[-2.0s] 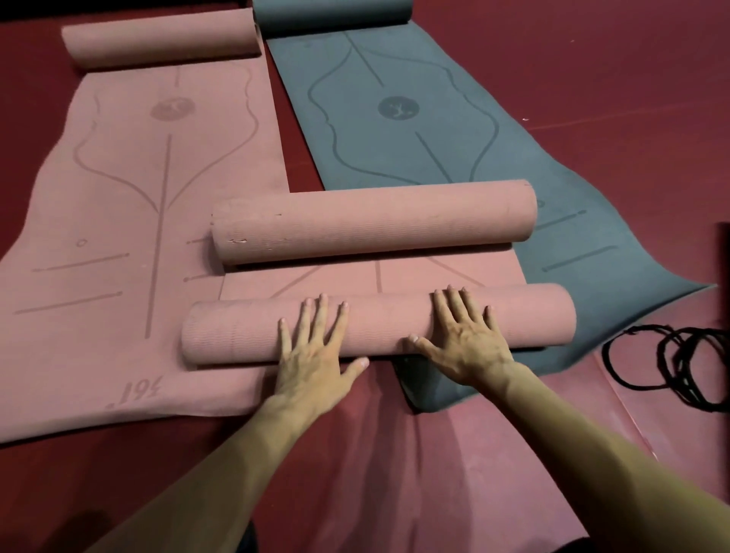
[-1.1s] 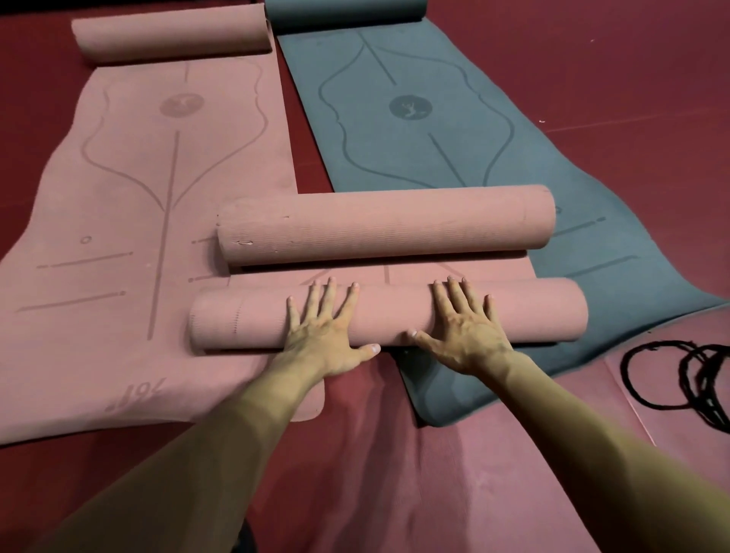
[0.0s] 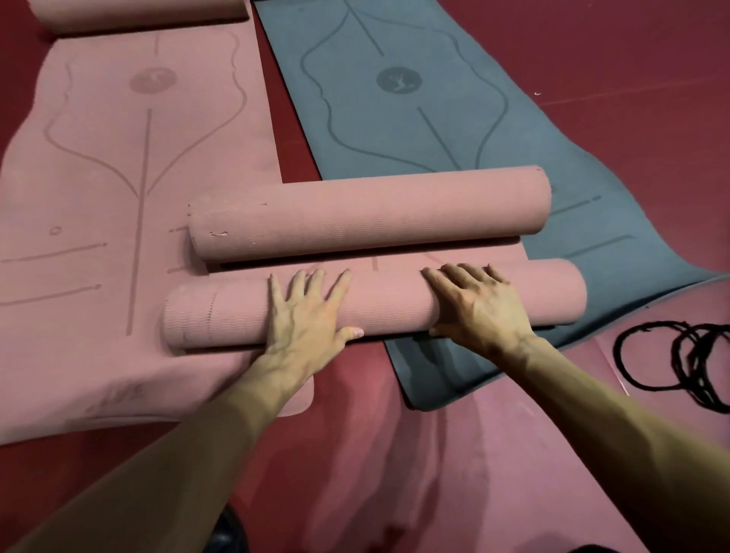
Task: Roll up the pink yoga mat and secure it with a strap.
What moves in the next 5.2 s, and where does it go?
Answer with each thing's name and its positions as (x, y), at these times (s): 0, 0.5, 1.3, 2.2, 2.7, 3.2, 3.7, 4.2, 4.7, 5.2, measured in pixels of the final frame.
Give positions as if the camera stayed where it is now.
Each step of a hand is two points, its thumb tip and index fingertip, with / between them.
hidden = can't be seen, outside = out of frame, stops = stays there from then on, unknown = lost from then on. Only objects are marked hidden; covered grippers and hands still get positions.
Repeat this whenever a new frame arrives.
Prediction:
pink yoga mat: (376, 290) (382, 365) (375, 323) (376, 302) (377, 291) (376, 290) (373, 293) (381, 354) (390, 383) (392, 354)
left hand: (362, 335)/(345, 273) (357, 398)/(343, 327) (364, 316)/(340, 266) (361, 280)/(338, 239) (363, 278)/(345, 243) (360, 276)/(341, 245) (343, 338)/(330, 271) (350, 389)/(339, 315) (365, 419)/(342, 333) (372, 359)/(350, 295)
right hand: (436, 348)/(432, 280) (438, 410)/(435, 326) (410, 304)/(433, 260) (402, 282)/(437, 237) (398, 259)/(433, 217) (399, 300)/(432, 258) (410, 342)/(428, 269) (427, 414)/(433, 338) (425, 444)/(422, 347) (424, 384)/(427, 289)

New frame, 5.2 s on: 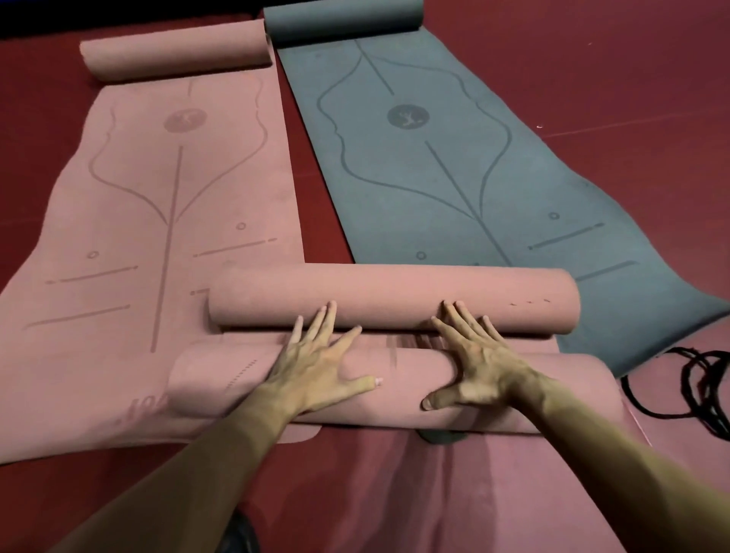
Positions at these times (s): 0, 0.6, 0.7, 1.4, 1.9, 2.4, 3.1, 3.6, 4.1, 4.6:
pink yoga mat: (397, 372) (389, 344) (387, 342) (392, 331) (391, 316) (391, 309) (389, 331) (392, 374) (396, 363) (394, 350)
left hand: (378, 376)/(359, 316) (373, 311)/(358, 262) (372, 310)/(357, 263) (367, 303)/(348, 268) (367, 273)/(344, 239) (362, 331)/(347, 283) (326, 387)/(335, 306) (353, 391)/(348, 333) (359, 356)/(343, 311) (351, 319)/(341, 288)
right hand: (426, 401)/(431, 310) (421, 309)/(438, 265) (423, 310)/(445, 273) (415, 292)/(446, 255) (409, 294)/(434, 260) (416, 335)/(444, 279) (434, 381)/(445, 308) (432, 410)/(448, 331) (419, 310)/(450, 283) (421, 317)/(446, 304)

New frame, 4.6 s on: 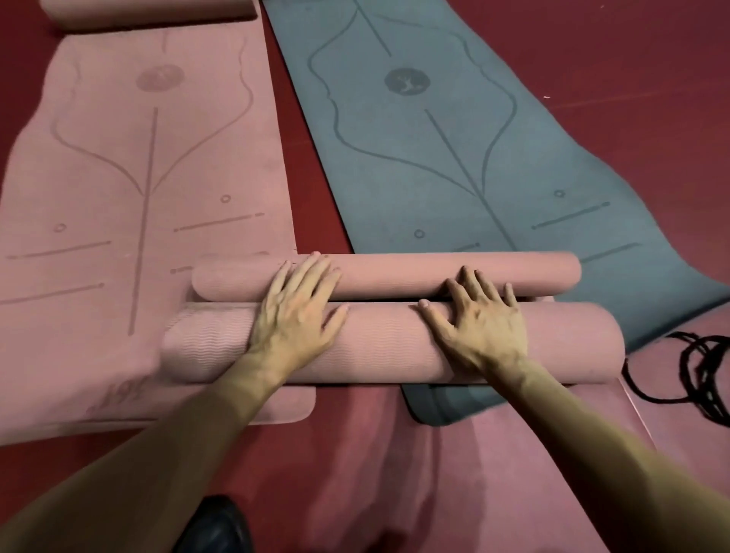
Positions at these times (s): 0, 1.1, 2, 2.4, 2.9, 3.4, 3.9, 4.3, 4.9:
pink yoga mat: (392, 336) (393, 304) (393, 323) (400, 321) (398, 328) (367, 341) (387, 349) (402, 355) (398, 367)
black elastic loop strap: (664, 369) (664, 369) (664, 369) (664, 369) (664, 369) (664, 369) (664, 369) (664, 369) (707, 371)
left hand: (346, 303)/(335, 269) (362, 250)/(348, 235) (358, 364)/(360, 279) (345, 365)/(356, 290) (352, 373)/(350, 298) (443, 335)/(429, 297) (624, 357)/(617, 305) (612, 370)/(626, 321) (608, 405)/(637, 331)
right hand: (423, 302)/(448, 287) (405, 253)/(428, 240) (435, 372)/(450, 287) (460, 377)/(471, 286) (449, 372)/(473, 295) (490, 340)/(507, 290) (603, 365)/(615, 320) (642, 390)/(655, 358) (695, 379)/(690, 374)

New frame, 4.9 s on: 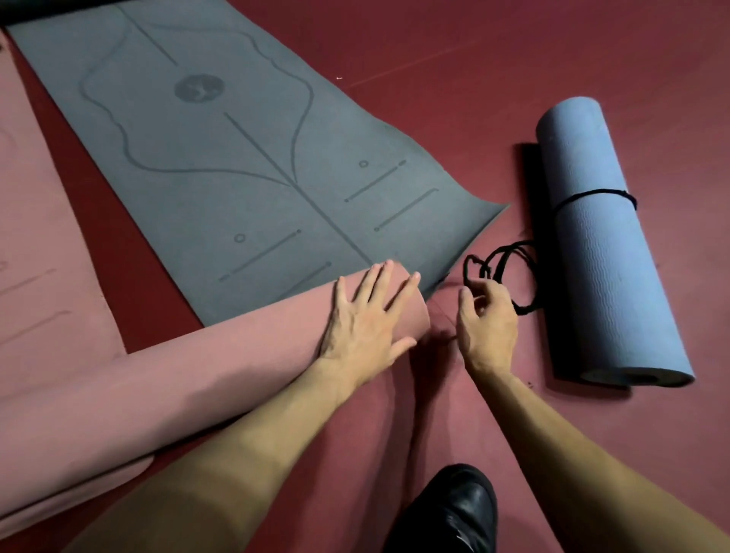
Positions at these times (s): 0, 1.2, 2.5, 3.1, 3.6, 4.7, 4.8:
pink yoga mat: (205, 382) (9, 281) hidden outside hidden hidden outside
black elastic loop strap: (484, 279) outside outside outside outside outside outside
left hand: (413, 338)/(408, 269) (276, 72)/outside unknown
right hand: (465, 290)/(463, 288) outside unknown

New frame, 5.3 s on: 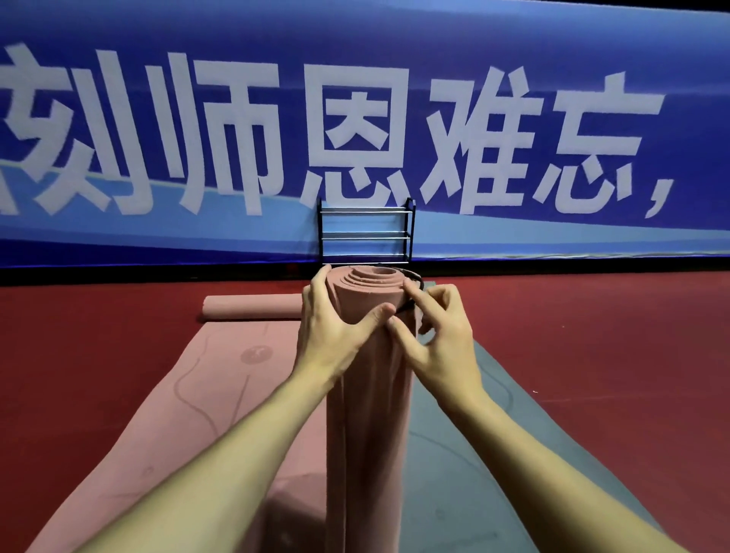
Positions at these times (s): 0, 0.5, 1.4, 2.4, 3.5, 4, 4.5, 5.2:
pink yoga mat: (368, 428) (362, 419) (359, 414) (359, 419) (356, 417) (347, 418) (339, 422) (335, 416)
black elastic loop strap: (404, 306) (385, 309) (373, 309) (400, 293) (379, 300) (376, 297) (382, 297) (349, 319)
left hand: (388, 306)/(330, 264) (373, 301)/(333, 254) (384, 320)/(385, 286) (383, 320)/(399, 295) (386, 319)/(395, 302) (375, 319)/(380, 281) (364, 327)/(370, 284) (335, 287)/(298, 252)
right hand: (389, 315)/(402, 277) (352, 339)/(391, 266) (381, 345)/(389, 275) (387, 345)/(397, 252) (406, 313)/(411, 285) (390, 321)/(392, 277) (406, 302)/(399, 280) (363, 291)/(389, 266)

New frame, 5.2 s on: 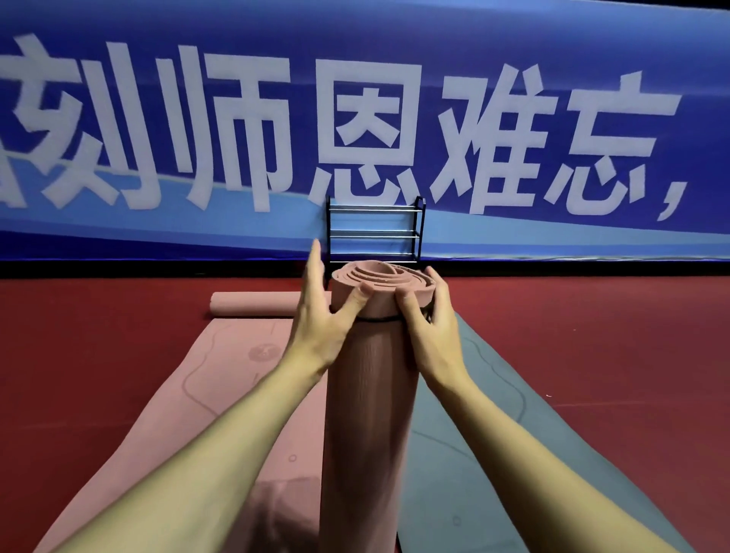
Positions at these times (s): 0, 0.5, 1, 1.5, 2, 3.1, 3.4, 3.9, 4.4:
pink yoga mat: (368, 422) (380, 423) (376, 441) (374, 439) (384, 449) (374, 454) (372, 453) (374, 445) (368, 440)
black elastic loop strap: (381, 319) (400, 353) (400, 381) (383, 398) (386, 417) (373, 458) (368, 470) (371, 457) (366, 469)
left hand: (371, 286)/(325, 248) (399, 320)/(348, 257) (385, 366)/(336, 297) (389, 396)/(339, 323) (381, 391)/(336, 328) (372, 451)/(331, 365) (365, 463)/(328, 377) (374, 454)/(343, 376) (368, 441)/(325, 362)
right hand: (398, 290)/(420, 264) (408, 341)/(453, 283) (390, 405)/(433, 347) (391, 392)/(431, 335) (386, 389)/(447, 329) (372, 436)/(440, 371) (365, 465)/(423, 388) (373, 447)/(420, 390) (368, 435)/(427, 372)

